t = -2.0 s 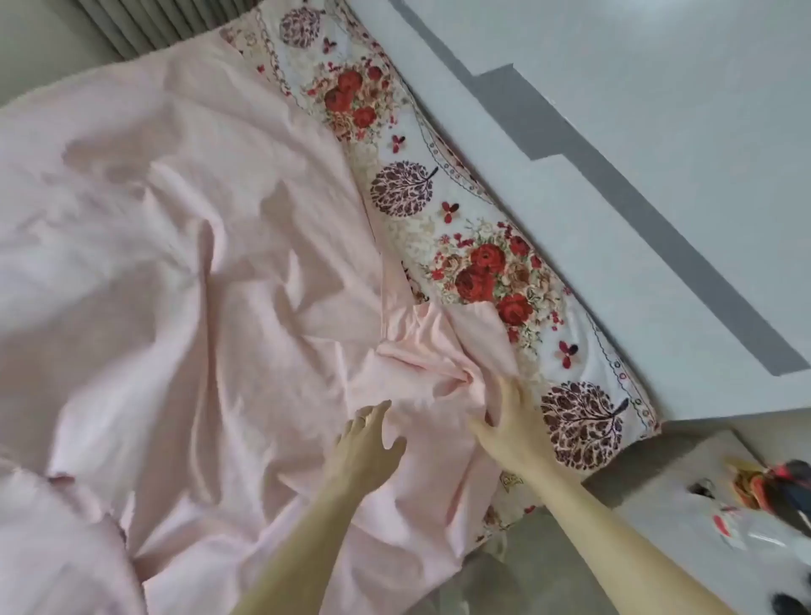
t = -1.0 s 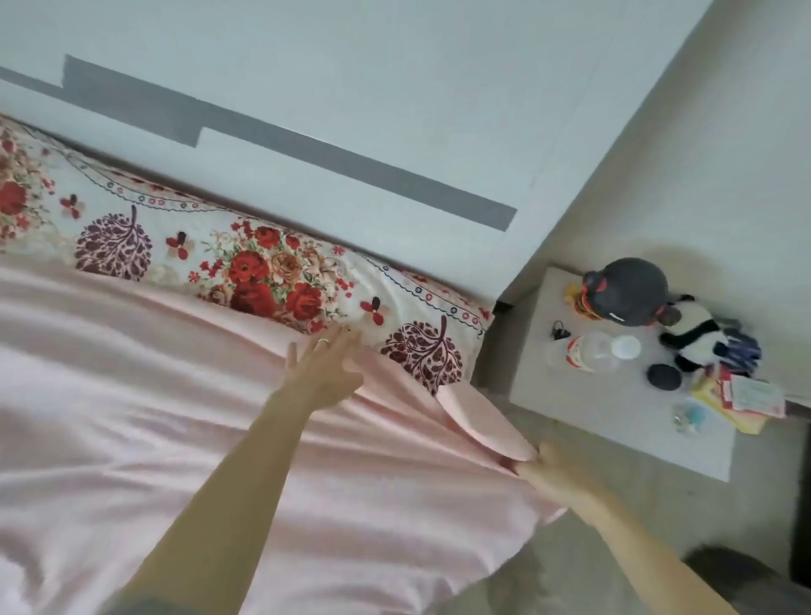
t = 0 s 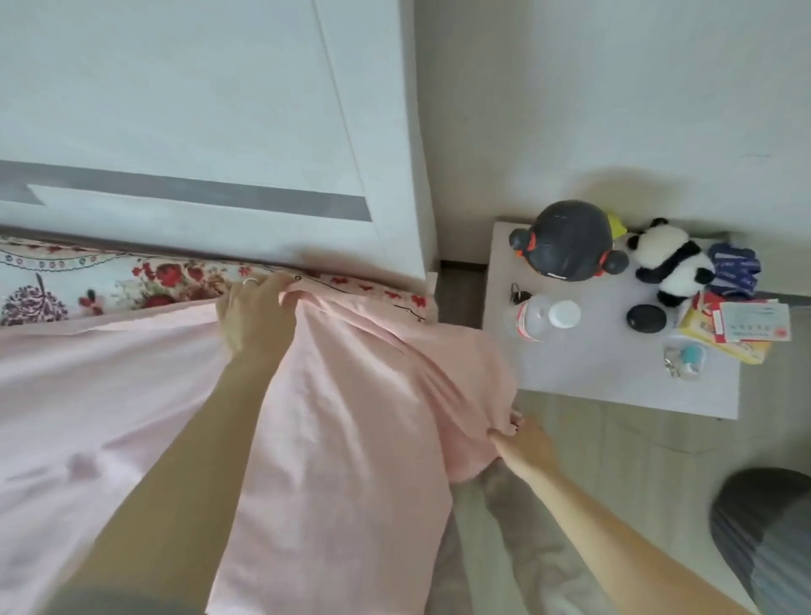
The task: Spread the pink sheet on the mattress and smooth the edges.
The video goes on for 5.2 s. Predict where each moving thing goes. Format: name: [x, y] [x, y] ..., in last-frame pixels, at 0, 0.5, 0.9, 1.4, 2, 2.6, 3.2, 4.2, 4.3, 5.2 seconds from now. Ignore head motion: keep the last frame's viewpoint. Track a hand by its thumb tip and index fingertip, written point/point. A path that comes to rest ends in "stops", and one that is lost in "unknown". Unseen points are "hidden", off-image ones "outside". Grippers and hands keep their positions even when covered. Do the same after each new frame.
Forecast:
pink bed sheet: [279, 450] [176, 437] [129, 512] [137, 599] [179, 493] [258, 423] [226, 393] [297, 439] [305, 453] [292, 469]
left hand: [291, 288]/[287, 279] [305, 316]/[275, 273] [364, 504]/[337, 505] [474, 576]/[472, 569] [332, 367]/[314, 337] [285, 286]/[276, 287] [333, 334]/[316, 292] [406, 386]/[370, 359] [406, 387]/[371, 363] [426, 461]/[424, 433]
right hand: [485, 434]/[503, 428] [422, 412]/[429, 423] [384, 378]/[404, 375] [476, 366]/[494, 393] [452, 401]/[461, 398] [431, 363]/[425, 370] [434, 412]/[452, 396] [428, 366]/[423, 369] [449, 357]/[446, 359] [451, 412]/[454, 409]

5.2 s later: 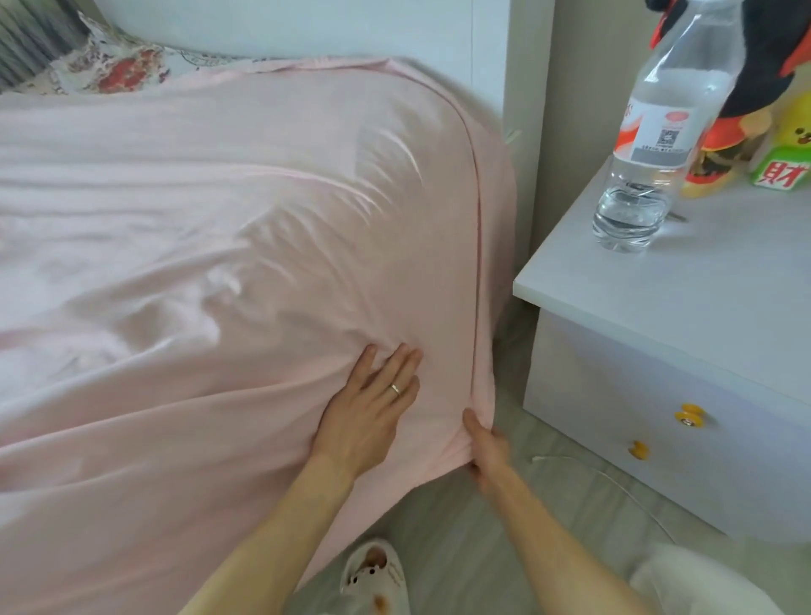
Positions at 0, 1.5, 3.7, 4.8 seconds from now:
pink bed sheet: [228, 292] [212, 204] [184, 49] [227, 85]
left hand: [384, 414]/[404, 370] [365, 126]/[370, 92] unknown
right hand: [455, 414]/[462, 428] [450, 211]/[463, 185] [505, 58]/[488, 48] [552, 94]/[561, 127]

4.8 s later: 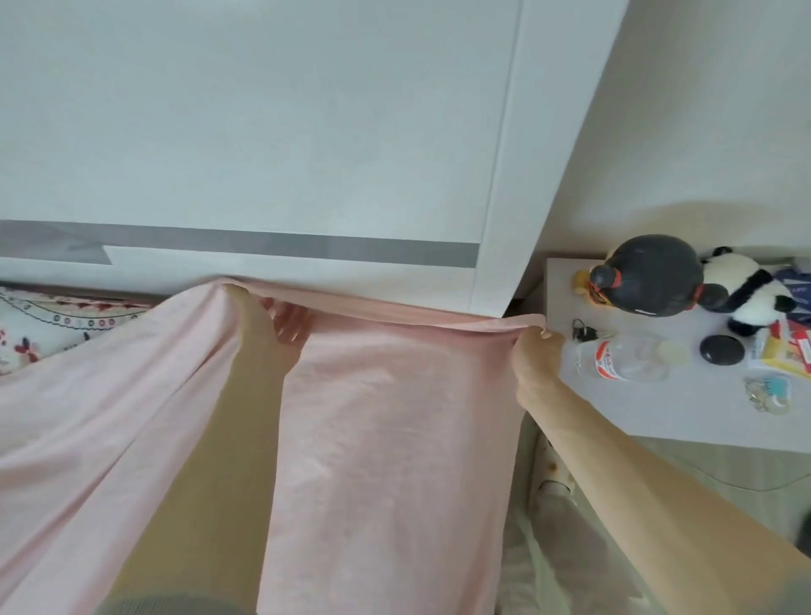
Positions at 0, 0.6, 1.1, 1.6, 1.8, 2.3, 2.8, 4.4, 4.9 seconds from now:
pink bed sheet: [298, 457] [299, 445] [290, 448] [260, 467] [271, 454] [254, 444] [281, 438] [285, 421] [278, 451]
left hand: [233, 280]/[277, 289] [333, 304]/[317, 321] [326, 333]/[323, 329] [315, 323]/[303, 351] [303, 313]/[296, 328] [408, 349]/[390, 327] [405, 322]/[389, 327] [450, 371]/[446, 332] [432, 384]/[419, 347]
right hand: [538, 331]/[540, 330] [449, 364]/[453, 352] [435, 365]/[441, 348] [453, 384]/[456, 389] [463, 360]/[467, 365] [471, 346]/[489, 369] [513, 345]/[505, 335] unknown

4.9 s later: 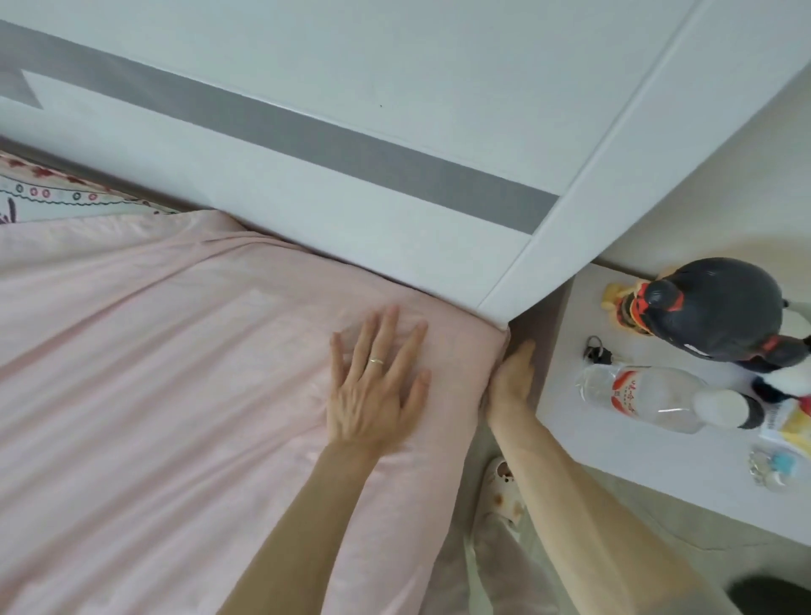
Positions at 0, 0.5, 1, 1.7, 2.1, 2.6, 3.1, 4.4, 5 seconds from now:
pink bed sheet: [215, 406] [99, 468] [99, 468] outside outside outside outside outside outside
left hand: [419, 371]/[415, 325] [373, 443]/[356, 395] [85, 381]/[56, 347] [26, 308]/outside outside outside [18, 183]/[27, 163] outside outside
right hand: [526, 339]/[509, 344] [408, 381]/[449, 346] [168, 302]/[167, 254] [114, 290]/[106, 240] [108, 231]/[112, 210] [111, 205]/[115, 197] [135, 248]/[132, 220] [22, 269]/[31, 240] outside

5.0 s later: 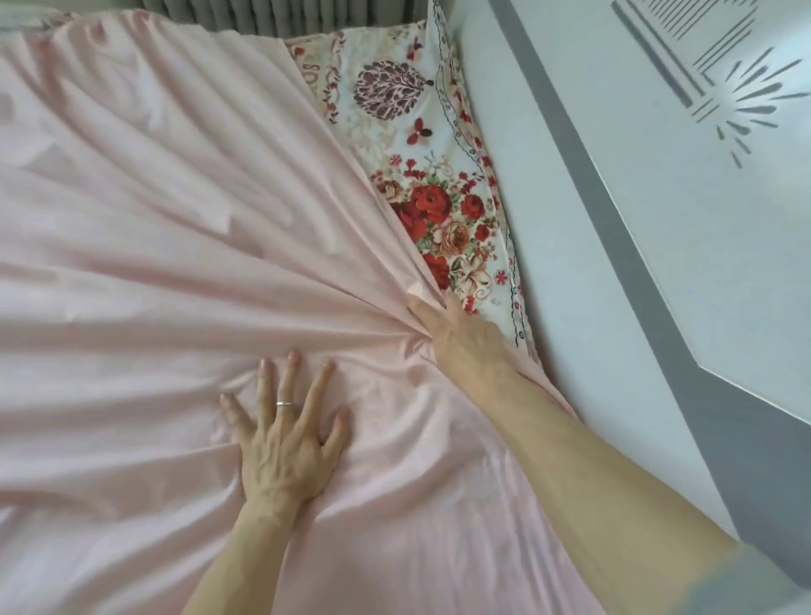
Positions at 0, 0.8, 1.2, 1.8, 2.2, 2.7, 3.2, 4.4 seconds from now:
pink bed sheet: [215, 304] [336, 310] [367, 331] [429, 491] [472, 499] [472, 519] stops
left hand: [344, 412]/[328, 363] [402, 340]/[406, 315] [407, 369]/[391, 343] [566, 570]/[619, 550] [590, 540]/[577, 522] outside/[567, 543] outside outside
right hand: [425, 341]/[412, 295] [492, 390]/[512, 349] [521, 436]/[548, 412] outside outside outside outside outside

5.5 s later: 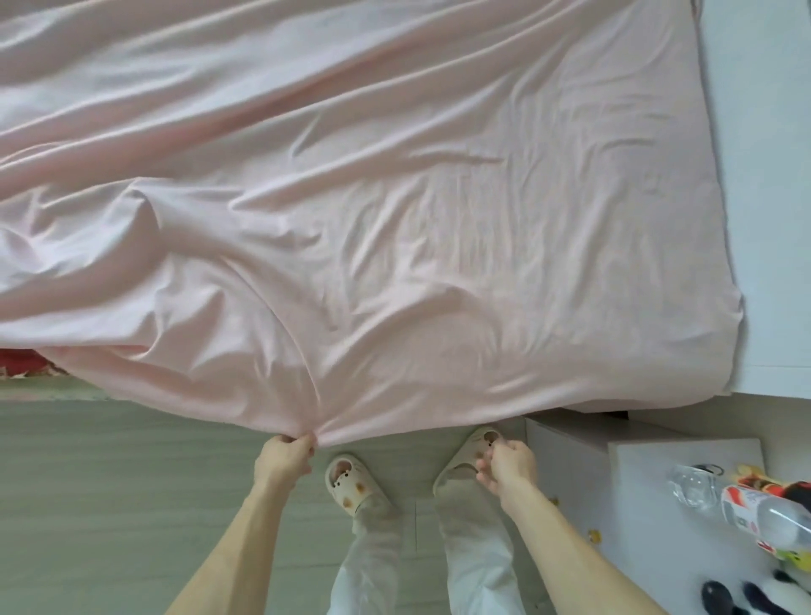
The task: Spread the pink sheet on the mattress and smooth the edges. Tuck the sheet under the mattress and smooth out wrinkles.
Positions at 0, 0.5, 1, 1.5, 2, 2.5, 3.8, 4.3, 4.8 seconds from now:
pink bed sheet: [342, 216] [337, 213] [358, 189] [358, 189] [358, 189] [304, 222] [310, 208] [321, 249] [276, 223]
left hand: [315, 432]/[310, 446] [264, 438]/[259, 459] [423, 353]/[411, 348] [327, 353]/[290, 321] [175, 395]/[150, 360] [204, 405]/[218, 392] [138, 452]/[182, 435] [49, 554]/[82, 497] outside
right hand: [496, 445]/[489, 446] [487, 412]/[479, 427] [532, 351]/[536, 351] [542, 362]/[575, 321] [493, 394]/[530, 370] [354, 403]/[346, 398] [245, 538]/[234, 551] [267, 557]/[264, 575] [279, 604]/[295, 602]

